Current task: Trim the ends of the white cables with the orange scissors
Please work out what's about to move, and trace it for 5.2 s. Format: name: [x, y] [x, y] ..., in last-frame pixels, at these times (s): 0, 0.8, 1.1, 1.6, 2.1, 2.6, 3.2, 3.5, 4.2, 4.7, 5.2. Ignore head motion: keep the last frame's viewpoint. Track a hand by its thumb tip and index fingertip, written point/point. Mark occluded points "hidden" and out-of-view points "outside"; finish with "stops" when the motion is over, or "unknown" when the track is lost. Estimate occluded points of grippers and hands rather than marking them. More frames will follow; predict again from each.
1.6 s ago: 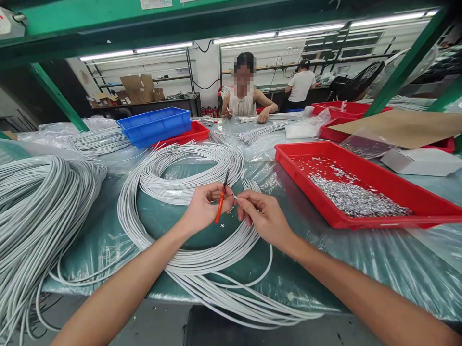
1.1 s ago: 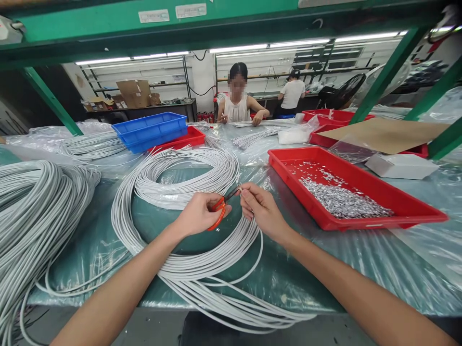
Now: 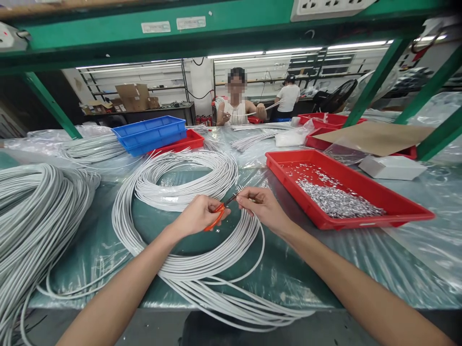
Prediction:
orange-handled scissors: [219, 211] [218, 212] [217, 202] [217, 208] [216, 204] stops
white cable: [263, 248] [260, 247] [263, 256] [259, 260] stops
left hand: [233, 214]/[220, 221] [236, 206]/[221, 217] [233, 201]/[227, 204] [230, 212]/[222, 211] [229, 204]/[223, 205] [234, 205]/[227, 205] [233, 209]/[229, 205] [233, 209]/[229, 204] [233, 203]/[229, 206] stops
right hand: [235, 197]/[238, 203] [239, 189]/[239, 197] [229, 202]/[227, 212] [227, 206]/[225, 211] [227, 204]/[225, 206] [231, 201]/[228, 207] [233, 203]/[233, 209] [233, 202]/[234, 211] stops

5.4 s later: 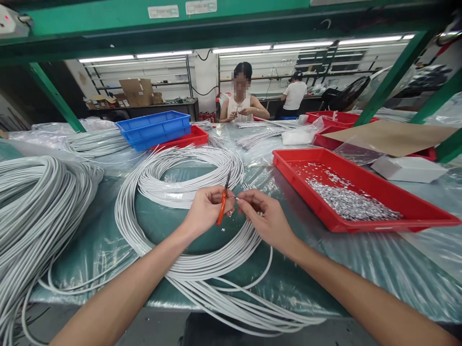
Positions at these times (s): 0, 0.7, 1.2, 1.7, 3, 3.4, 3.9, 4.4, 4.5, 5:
orange-handled scissors: [224, 201] [225, 202] [221, 205] [221, 195] [219, 189] [217, 188] [219, 193] [224, 198] stops
white cable: [271, 261] [269, 259] [267, 253] [267, 257] [327, 293] [277, 303] hidden hidden hidden hidden
left hand: [239, 204]/[235, 202] [240, 207]/[238, 205] [223, 208]/[220, 211] [234, 199]/[231, 197] [227, 190]/[225, 193] [226, 191]/[224, 193] [226, 194]/[220, 201] [227, 197]/[215, 204] [225, 196]/[214, 203] [223, 198]/[215, 203]
right hand: [239, 200]/[237, 204] [239, 198]/[239, 212] [246, 188]/[243, 196] [238, 194]/[237, 203] [376, 240]/[376, 252] [329, 308]/[341, 334] outside [307, 248]/[327, 256] [275, 218]/[283, 218] [263, 221]/[270, 205]

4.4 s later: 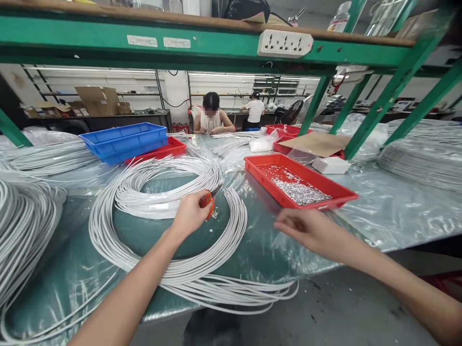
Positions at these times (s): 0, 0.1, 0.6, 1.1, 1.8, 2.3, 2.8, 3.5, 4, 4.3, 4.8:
orange-handled scissors: [210, 201] [209, 200] [209, 199] [207, 202] [215, 212] [217, 213] [216, 213] [218, 214] [217, 216] [216, 214] [213, 207]
left hand: [212, 200]/[202, 208] [211, 200]/[201, 207] [208, 202]/[203, 207] [211, 198]/[203, 207] [228, 211]/[217, 219] [228, 213]/[219, 221] [231, 214]/[218, 226] [232, 214]/[221, 223] [233, 213]/[222, 227] [232, 211]/[222, 224] [227, 208]/[223, 208]
right hand: [277, 229]/[291, 232] [253, 212]/[258, 211] [244, 217]/[248, 203] [227, 190]/[230, 197] [230, 194]/[228, 204] [231, 194]/[229, 205] [230, 197]/[233, 206] [230, 199]/[230, 207] [229, 201]/[233, 207] [230, 199]/[231, 205] [228, 204]/[226, 213]

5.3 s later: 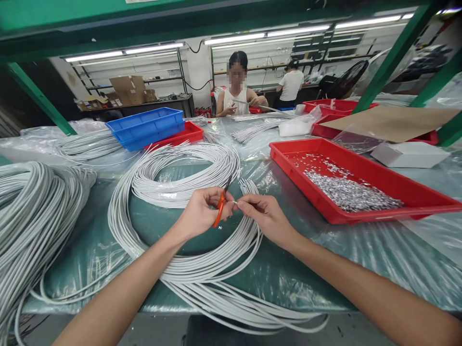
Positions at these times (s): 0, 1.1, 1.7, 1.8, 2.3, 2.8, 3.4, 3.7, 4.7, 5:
left hand: [238, 207]/[234, 206] [237, 209]/[237, 206] [235, 211]/[233, 209] [234, 212]/[233, 210] [227, 215]/[226, 217] [231, 200]/[229, 209] [239, 207]/[234, 206] [237, 205]/[232, 207] [241, 208]/[239, 207] [241, 207]/[237, 206]

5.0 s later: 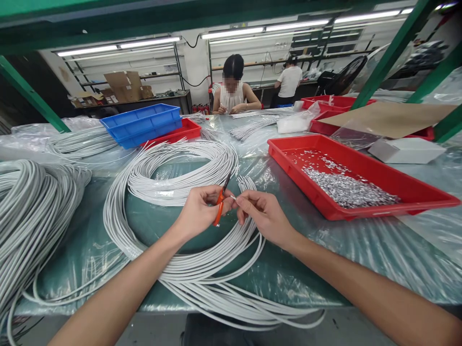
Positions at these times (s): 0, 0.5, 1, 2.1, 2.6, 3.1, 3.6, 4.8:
orange-handled scissors: [221, 201] [218, 200] [217, 200] [221, 201] [218, 206] [216, 204] [210, 205] [211, 195]
white cable: [261, 251] [259, 253] [258, 254] [261, 251] [259, 253] [259, 254] [256, 258] [262, 241]
left hand: [239, 205]/[235, 204] [239, 202]/[228, 204] [228, 206]/[226, 205] [232, 206]/[228, 211] [226, 209]/[224, 213] [230, 205]/[227, 211] [231, 204]/[217, 215] [221, 189]/[208, 201]
right hand: [236, 197]/[235, 213] [235, 200]/[233, 213] [235, 201]/[232, 212] [234, 201]/[235, 214] [235, 209]/[239, 217] [234, 209]/[237, 218] [234, 210]/[229, 218] [252, 177]/[252, 172]

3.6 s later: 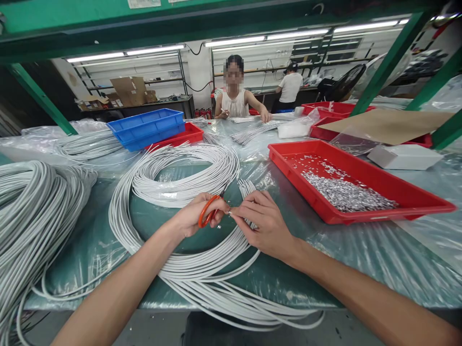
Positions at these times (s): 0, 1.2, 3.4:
orange-handled scissors: [212, 207] [212, 197] [218, 199]
white cable: [256, 258] [261, 242] hidden
left hand: [232, 206]/[219, 216] [223, 191]/[209, 202] [219, 196]/[210, 205]
right hand: [234, 212]/[230, 219] [253, 180]/[252, 176] [321, 259]/[348, 279]

